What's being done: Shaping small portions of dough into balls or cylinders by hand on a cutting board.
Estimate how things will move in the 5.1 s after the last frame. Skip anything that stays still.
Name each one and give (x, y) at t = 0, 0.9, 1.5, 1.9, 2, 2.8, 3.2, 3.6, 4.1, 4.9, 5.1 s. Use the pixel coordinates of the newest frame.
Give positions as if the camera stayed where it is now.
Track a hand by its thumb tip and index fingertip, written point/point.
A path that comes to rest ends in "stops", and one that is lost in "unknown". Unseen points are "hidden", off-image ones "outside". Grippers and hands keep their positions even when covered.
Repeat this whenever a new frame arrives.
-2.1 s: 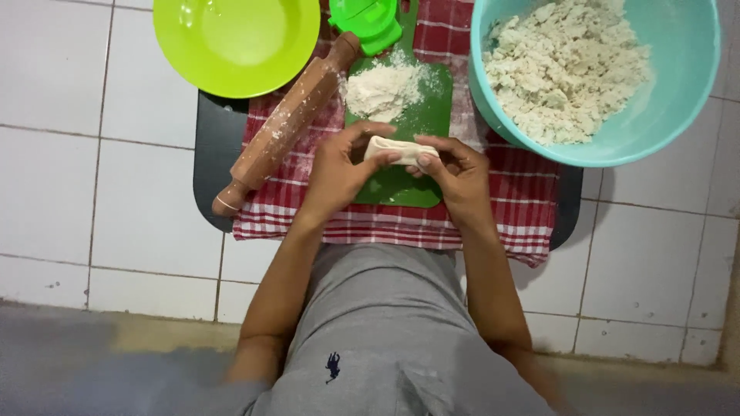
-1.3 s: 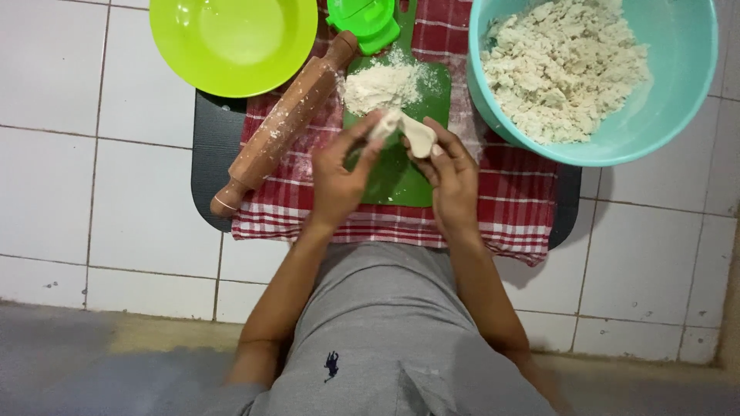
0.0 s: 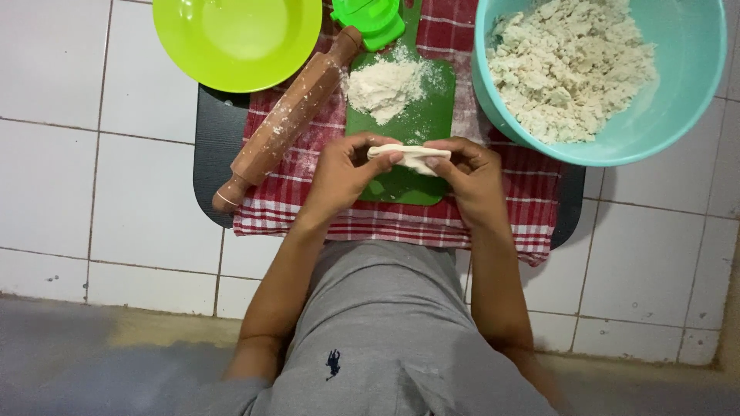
small piece of white dough: (410, 156) (408, 127) (408, 145) (404, 150) (402, 150) (418, 126) (418, 140) (406, 149) (407, 151) (410, 135) (413, 140)
left hand: (397, 160)/(394, 145) (421, 153)/(405, 135) (415, 167)/(411, 127) (408, 162)/(407, 134) (404, 160)/(403, 133) (377, 138)/(390, 112) (422, 164)/(412, 118) (415, 166)/(413, 130) (400, 154)/(398, 135) (403, 152)/(401, 135) (407, 154)/(406, 142)
right hand: (425, 164)/(429, 148) (431, 157)/(421, 124) (409, 169)/(421, 129) (411, 162)/(417, 142) (410, 161)/(416, 142) (457, 139)/(450, 116) (425, 154)/(428, 125) (414, 157)/(416, 137) (426, 151)/(426, 138) (430, 155)/(424, 125) (422, 150)/(420, 122)

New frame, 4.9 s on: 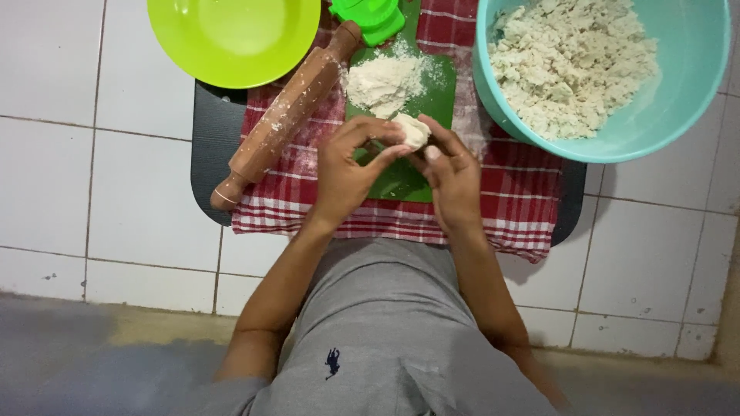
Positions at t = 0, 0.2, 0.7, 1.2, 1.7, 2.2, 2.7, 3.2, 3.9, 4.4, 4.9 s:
small piece of white dough: (409, 132) (412, 137) (406, 151) (416, 147) (421, 122) (421, 131) (407, 151) (411, 145) (421, 141) (408, 149) (415, 144)
left hand: (402, 149)/(400, 132) (407, 151)/(406, 138) (407, 155)/(404, 131) (399, 150)/(398, 130) (396, 143)/(394, 111) (416, 159)/(396, 112) (408, 159)/(407, 135) (393, 151)/(393, 128) (417, 158)/(416, 136) (414, 162)/(410, 131) (398, 148)/(395, 126)
right hand: (430, 152)/(424, 122) (421, 147)/(420, 119) (415, 151)/(417, 132) (445, 142)/(442, 130) (438, 154)/(442, 109) (428, 147)/(433, 115) (418, 157)/(418, 140) (439, 153)/(438, 136) (420, 160)/(426, 128) (418, 159)/(417, 143) (439, 152)/(439, 138)

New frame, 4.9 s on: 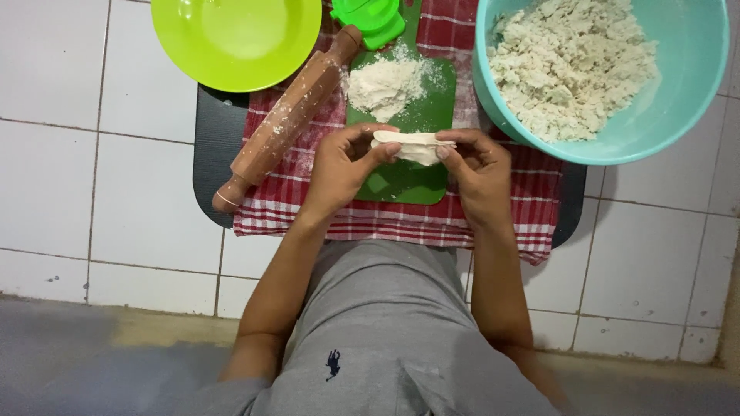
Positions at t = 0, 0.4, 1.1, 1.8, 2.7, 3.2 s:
small piece of white dough: (414, 146) (420, 120) (406, 139) (407, 150) (420, 140) (405, 146)
left hand: (398, 150)/(394, 129) (387, 138)/(393, 110) (413, 157)/(406, 104) (392, 149)/(389, 134) (411, 155)/(410, 111) (410, 158)/(409, 130)
right hand: (438, 153)/(438, 140) (460, 142)/(460, 114) (414, 156)/(421, 130) (427, 155)/(431, 140) (431, 151)/(432, 127) (418, 153)/(422, 134)

